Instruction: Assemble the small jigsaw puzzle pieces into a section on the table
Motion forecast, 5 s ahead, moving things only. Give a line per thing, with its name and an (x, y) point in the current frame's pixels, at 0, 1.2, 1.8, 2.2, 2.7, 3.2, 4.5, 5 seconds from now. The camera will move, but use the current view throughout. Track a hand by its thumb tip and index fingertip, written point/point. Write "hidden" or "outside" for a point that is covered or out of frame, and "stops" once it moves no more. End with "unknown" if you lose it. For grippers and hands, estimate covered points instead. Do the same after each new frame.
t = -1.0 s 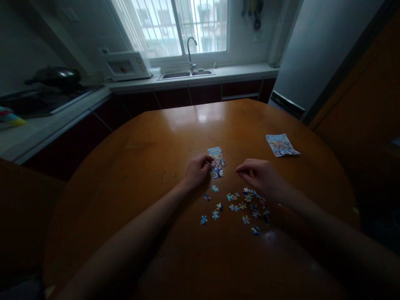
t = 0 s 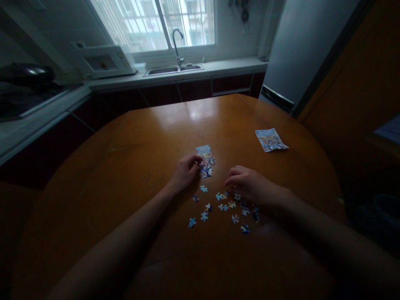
multicolored jigsaw piece: (243, 189) (243, 189) (243, 189) (243, 189) (243, 189) (243, 189) (231, 179) (222, 180)
left hand: (196, 165)/(203, 162) (196, 165)/(203, 162) (196, 165)/(202, 162) (197, 164)/(202, 162) (197, 164)/(202, 162) (197, 164)/(203, 163) (224, 186)/(226, 177) (221, 182)/(221, 178)
right hand: (230, 188)/(227, 190) (244, 162)/(242, 164) (247, 158)/(245, 160) (247, 158)/(245, 160) (247, 160)/(244, 160) (248, 178)/(245, 180) (232, 180)/(231, 176) (227, 184)/(223, 182)

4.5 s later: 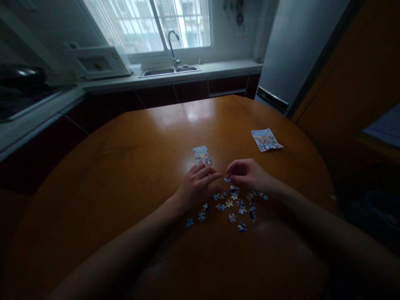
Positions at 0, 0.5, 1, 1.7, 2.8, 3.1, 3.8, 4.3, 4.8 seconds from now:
multicolored jigsaw piece: (227, 179) (219, 180) (210, 158) (208, 164) stops
left hand: (220, 186)/(222, 177) (218, 183)/(218, 178) (197, 164)/(204, 164) (199, 170)/(207, 171) (198, 169)/(206, 167) stops
right hand: (228, 180)/(227, 176) (223, 183)/(220, 182) (216, 161)/(212, 163) (212, 167)/(209, 171) (217, 162)/(212, 166) stops

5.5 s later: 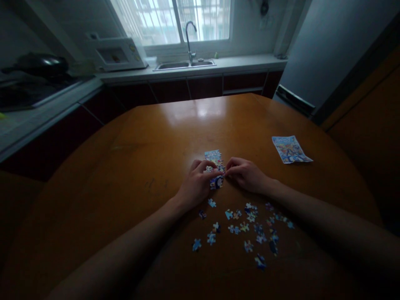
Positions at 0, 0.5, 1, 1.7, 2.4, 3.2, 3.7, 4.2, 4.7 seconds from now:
right hand: (230, 174)/(224, 179) (230, 173)/(223, 176) (230, 173)/(224, 175) (230, 174)/(225, 179) (231, 174)/(225, 178) (232, 174)/(225, 179) (232, 170)/(225, 172) (243, 175)/(237, 176) (267, 184)/(262, 185)

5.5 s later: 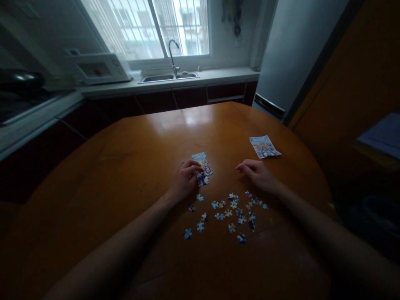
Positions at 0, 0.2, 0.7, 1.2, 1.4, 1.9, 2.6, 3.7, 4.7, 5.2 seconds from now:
light blue jigsaw piece: (188, 233) (188, 233) (188, 233) (188, 233) (188, 233) (188, 233) (188, 233) (188, 233) (198, 196) (202, 180)
right hand: (240, 166)/(237, 172) (241, 165)/(238, 171) (242, 166)/(239, 172) (242, 168)/(240, 173) (242, 168)/(240, 174) (237, 183)/(234, 186) (221, 194)/(217, 198) (228, 174)/(225, 175) (187, 234)/(184, 234) (205, 184)/(204, 184)

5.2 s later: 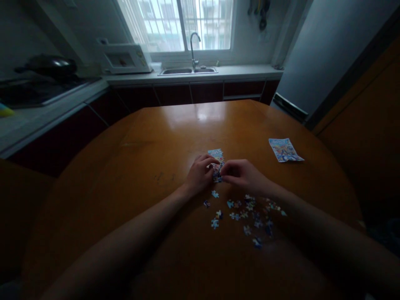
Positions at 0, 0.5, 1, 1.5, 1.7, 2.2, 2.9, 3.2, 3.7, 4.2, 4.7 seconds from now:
light blue jigsaw piece: (221, 176) (230, 172) (228, 171) (226, 171) stops
left hand: (212, 166)/(220, 165) (226, 173)/(229, 169) (226, 174)/(225, 171) (225, 174)/(225, 171) (224, 175)/(225, 171) (224, 173)/(224, 171) (216, 171)/(222, 175) (215, 173)/(223, 176) (215, 173)/(223, 177) (215, 173)/(223, 177) (214, 171)/(224, 174)
right hand: (223, 181)/(222, 180) (229, 173)/(229, 166) (230, 171)/(231, 168) (231, 175)/(228, 176) (231, 175)/(228, 176) (231, 174)/(228, 175) (230, 174)/(227, 175) (229, 174)/(226, 178) (228, 175)/(226, 179) (228, 175)/(225, 180) (235, 166)/(229, 168)

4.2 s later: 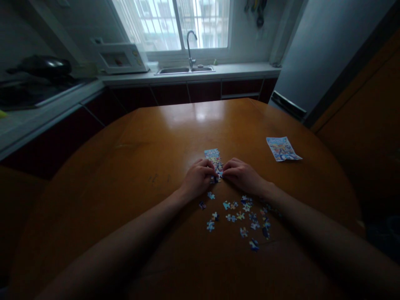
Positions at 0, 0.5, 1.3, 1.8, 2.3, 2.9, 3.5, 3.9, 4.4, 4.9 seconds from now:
right hand: (225, 176)/(222, 181) (231, 167)/(225, 168) (229, 175)/(223, 179) (227, 174)/(223, 177) (232, 171)/(226, 176) (231, 175)/(224, 179) (245, 160)/(238, 159) (244, 163)/(238, 162) (245, 163)/(238, 162) (242, 166)/(238, 165)

